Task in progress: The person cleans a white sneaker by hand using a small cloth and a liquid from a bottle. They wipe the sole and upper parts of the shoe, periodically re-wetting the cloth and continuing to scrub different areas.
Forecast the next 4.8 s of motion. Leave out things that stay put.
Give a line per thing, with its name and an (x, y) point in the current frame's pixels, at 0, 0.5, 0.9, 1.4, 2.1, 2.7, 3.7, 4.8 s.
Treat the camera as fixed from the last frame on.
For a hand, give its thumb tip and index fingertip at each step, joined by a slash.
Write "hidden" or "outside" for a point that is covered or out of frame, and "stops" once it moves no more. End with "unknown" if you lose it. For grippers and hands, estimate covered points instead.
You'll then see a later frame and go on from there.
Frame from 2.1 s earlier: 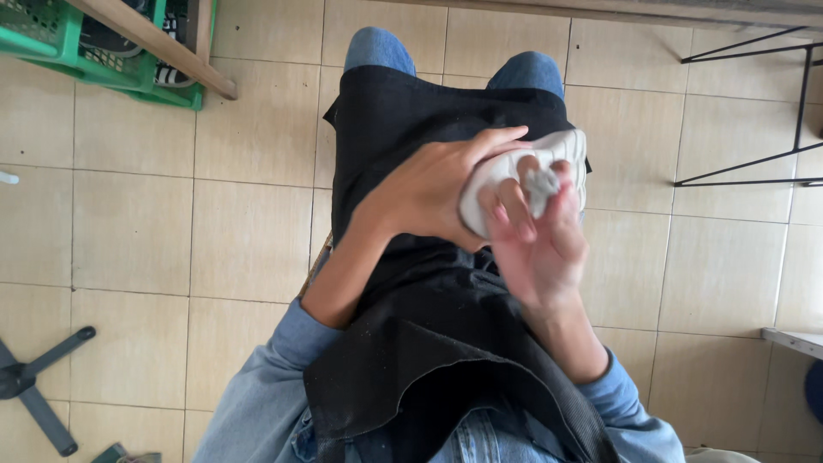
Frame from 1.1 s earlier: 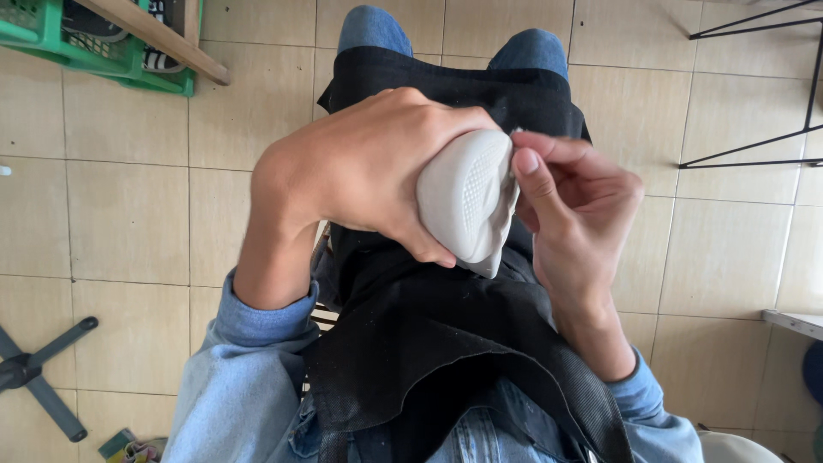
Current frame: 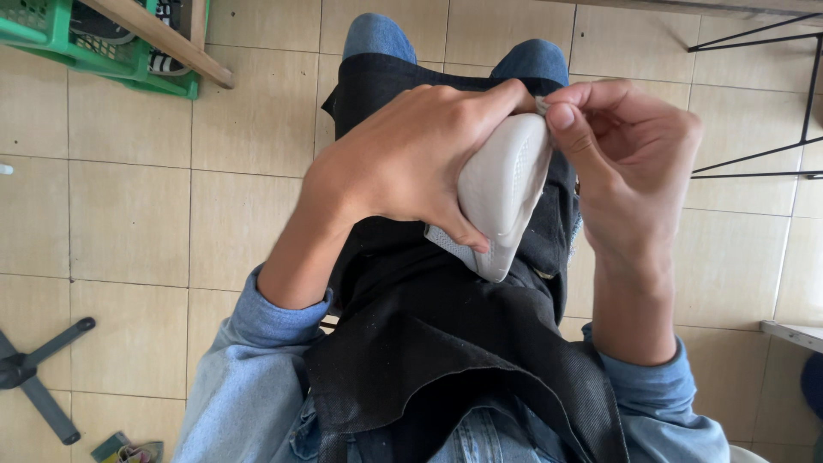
grey slip-on sneaker with white sole: (502, 193) (509, 195) (513, 199) (510, 187) (505, 176) (480, 192) (489, 195) (459, 190)
small white cloth wad: (541, 104) (507, 244) (568, 123) (489, 224) (496, 214) hidden hidden hidden
left hand: (483, 265)/(520, 135) (496, 265)/(549, 144) (498, 270)/(552, 142) (514, 250)/(549, 139) (503, 225)/(536, 116) (499, 204)/(510, 104) (524, 173)/(473, 104) (461, 145)/(456, 92)
right hand: (549, 111)/(552, 110) (536, 236)/(533, 235) (580, 128)/(568, 135) (503, 235)/(505, 230) (504, 219)/(505, 219) (509, 231)/(510, 224) (516, 218)/(518, 221) (514, 266)/(512, 265)

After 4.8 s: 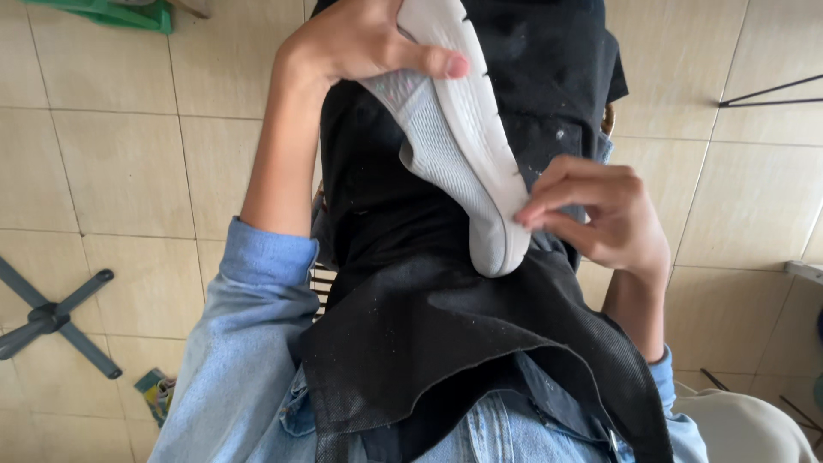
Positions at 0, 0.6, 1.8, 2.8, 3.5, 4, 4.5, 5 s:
grey slip-on sneaker with white sole: (460, 135) (448, 153) (574, 192) (493, 157) (465, 120) (451, 102) stops
small white cloth wad: hidden hidden (651, 102) hidden (618, 156) (638, 32) outside outside
left hand: (461, 78)/(456, 5) (443, 160)/(478, 47) (609, 209)/(654, 44) (529, 16)/(535, 3) unknown
right hand: (523, 224)/(520, 223) (487, 255)/(479, 250) (690, 110)/(684, 114) (498, 177)/(503, 169) (634, 169)/(625, 166) (647, 64)/(638, 55) outside outside

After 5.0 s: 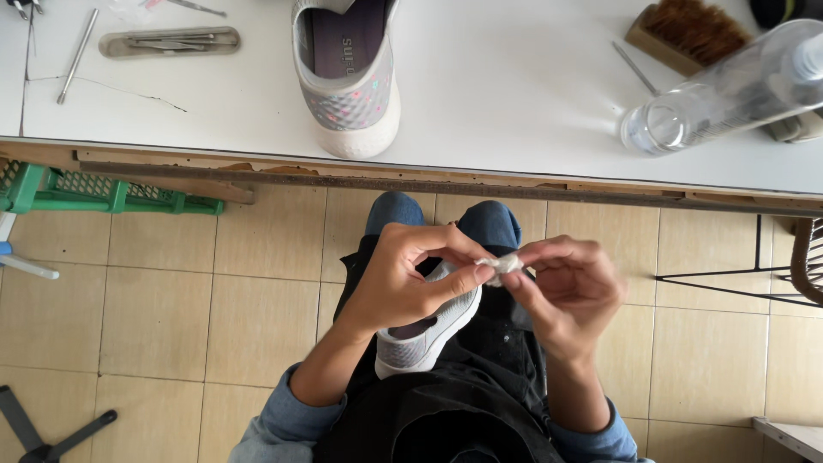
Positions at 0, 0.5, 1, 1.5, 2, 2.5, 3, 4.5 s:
small white cloth wad: (502, 266) (497, 239) (483, 247) (488, 247) (495, 254) (490, 248) (488, 240) (491, 250)
left hand: (494, 282)/(492, 271) (491, 256)/(494, 245) (490, 265)/(487, 245) (478, 258)/(477, 225) (486, 262)/(486, 254) (476, 253)/(475, 248) (479, 252)/(479, 238) (492, 269)/(489, 240)
right hand: (507, 282)/(530, 261) (497, 255)/(521, 253) (503, 262)/(511, 274) (503, 254)/(511, 253) (483, 286)/(513, 262) (487, 269)/(498, 247) (493, 250)/(517, 243) (499, 248)/(516, 252)

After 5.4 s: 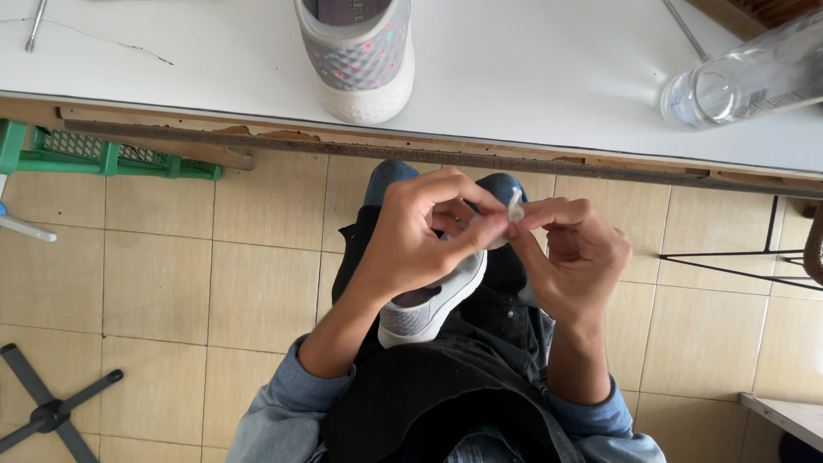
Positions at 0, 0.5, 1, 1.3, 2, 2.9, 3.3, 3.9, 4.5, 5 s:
small white cloth wad: (513, 210) (500, 212) (502, 219) (503, 231) (532, 229) (550, 228) (569, 228) (718, 98) (658, 164) (782, 114)
clear plastic bottle: (746, 78) (746, 78) (746, 78) (746, 78) (746, 78) (746, 78) (746, 78) (746, 78) (746, 78) (696, 39)
thin metal pick tool: (685, 28) (685, 28) (685, 28) (685, 28) (685, 28) (685, 28) (685, 28) (685, 28) (685, 28) (754, 19)
left hand: (507, 231)/(507, 210) (502, 214)/(500, 183) (517, 245)/(521, 198) (515, 252)/(511, 232) (523, 251)/(525, 245) (553, 254)/(559, 230) (569, 238)/(573, 220) (715, 221)/(714, 120) (650, 179)/(651, 170) (755, 137)/(768, 120)
right hand: (502, 224)/(529, 231) (511, 224)/(520, 226) (502, 238)/(525, 226) (507, 243)/(526, 229) (535, 233)/(571, 231) (550, 232)/(564, 224) (544, 246)/(581, 237) outside outside (685, 57)/(703, 10)

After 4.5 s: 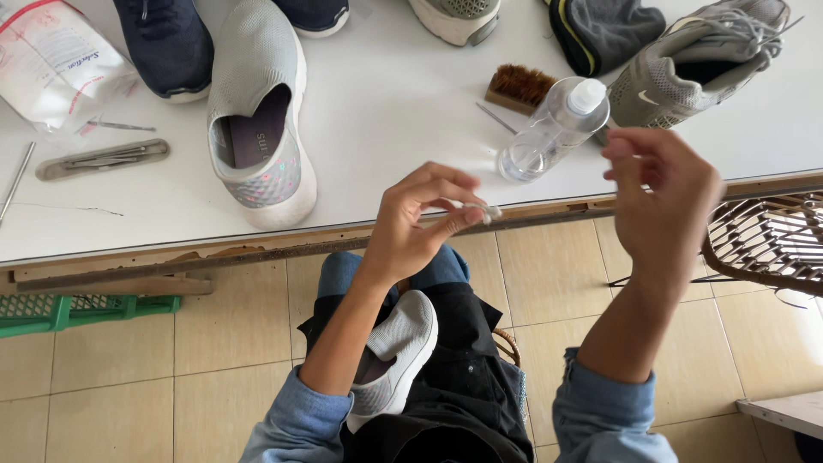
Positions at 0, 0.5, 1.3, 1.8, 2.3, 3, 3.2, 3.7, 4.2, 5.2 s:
small white cloth wad: (490, 213) (555, 166) (548, 160) (548, 164) (554, 168) (433, 180) (425, 167) (426, 175) (428, 182) (420, 189)
clear plastic bottle: (553, 131) (504, 128) (510, 128) (512, 126) (511, 125) (495, 138) (494, 153) (512, 173) (515, 172) (472, 189)
thin metal pick tool: (496, 118) (518, 111) (578, 91) (557, 97) (574, 94) (528, 149) hidden hidden hidden hidden
left hand: (488, 224)/(488, 218) (548, 182)/(549, 171) (544, 166)/(550, 161) (542, 170)/(549, 164) (546, 188)/(551, 179) (439, 196)/(429, 169) (432, 188)/(426, 167) (439, 195)/(432, 174) (433, 196)/(433, 176) (429, 203)/(432, 192)
right hand: (611, 152)/(605, 150) (508, 139)/(507, 110) (599, 103)/(589, 109) (571, 108)/(570, 106) (552, 129)/(564, 113) (479, 165)/(529, 81) (474, 179)/(503, 113) (490, 190)/(451, 180) (495, 194)/(439, 178) (469, 204)/(470, 158)

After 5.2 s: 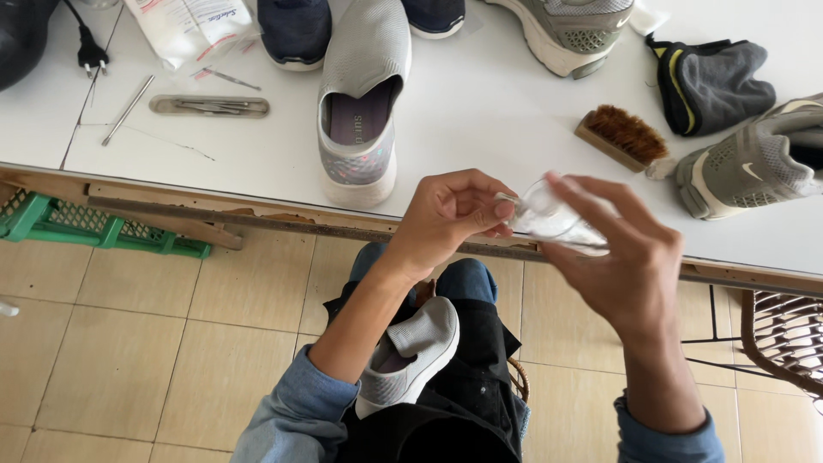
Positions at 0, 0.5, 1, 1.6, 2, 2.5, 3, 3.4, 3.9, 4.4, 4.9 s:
grey slip-on sneaker with white sole: (409, 356) (409, 356) (409, 356) (409, 356) (409, 356) (409, 356) (409, 356) (409, 356) (411, 358) (423, 348) (418, 382)
small white cloth wad: (507, 206) (501, 210) (512, 236) (517, 262) (512, 256) (505, 265) (512, 290) (521, 294) (532, 319) (522, 347) (496, 373)
clear plastic bottle: (559, 219) (612, 172) stops
thin metal pick tool: hidden (611, 197) (704, 232) (559, 266) hidden hidden hidden hidden hidden hidden hidden
left hand: (514, 222)/(516, 212) (513, 232)/(511, 211) (502, 255)/(505, 246) (509, 283)/(516, 249) (502, 265)/(505, 250) (497, 285)/(498, 264) (511, 308)/(515, 293) (517, 309)/(517, 294) (467, 339)/(433, 291) (430, 322)/(463, 292) (443, 330)/(451, 321)
right hand: (545, 232)/(565, 189) (587, 181)/(661, 147) (653, 201)/(707, 191) (526, 269)/(534, 267) (526, 276)/(522, 272) (524, 280)/(515, 283) (528, 295)/(512, 305) (521, 294)/(518, 299) (533, 329)/(540, 326) (518, 355)/(527, 354) (489, 374)/(501, 373)

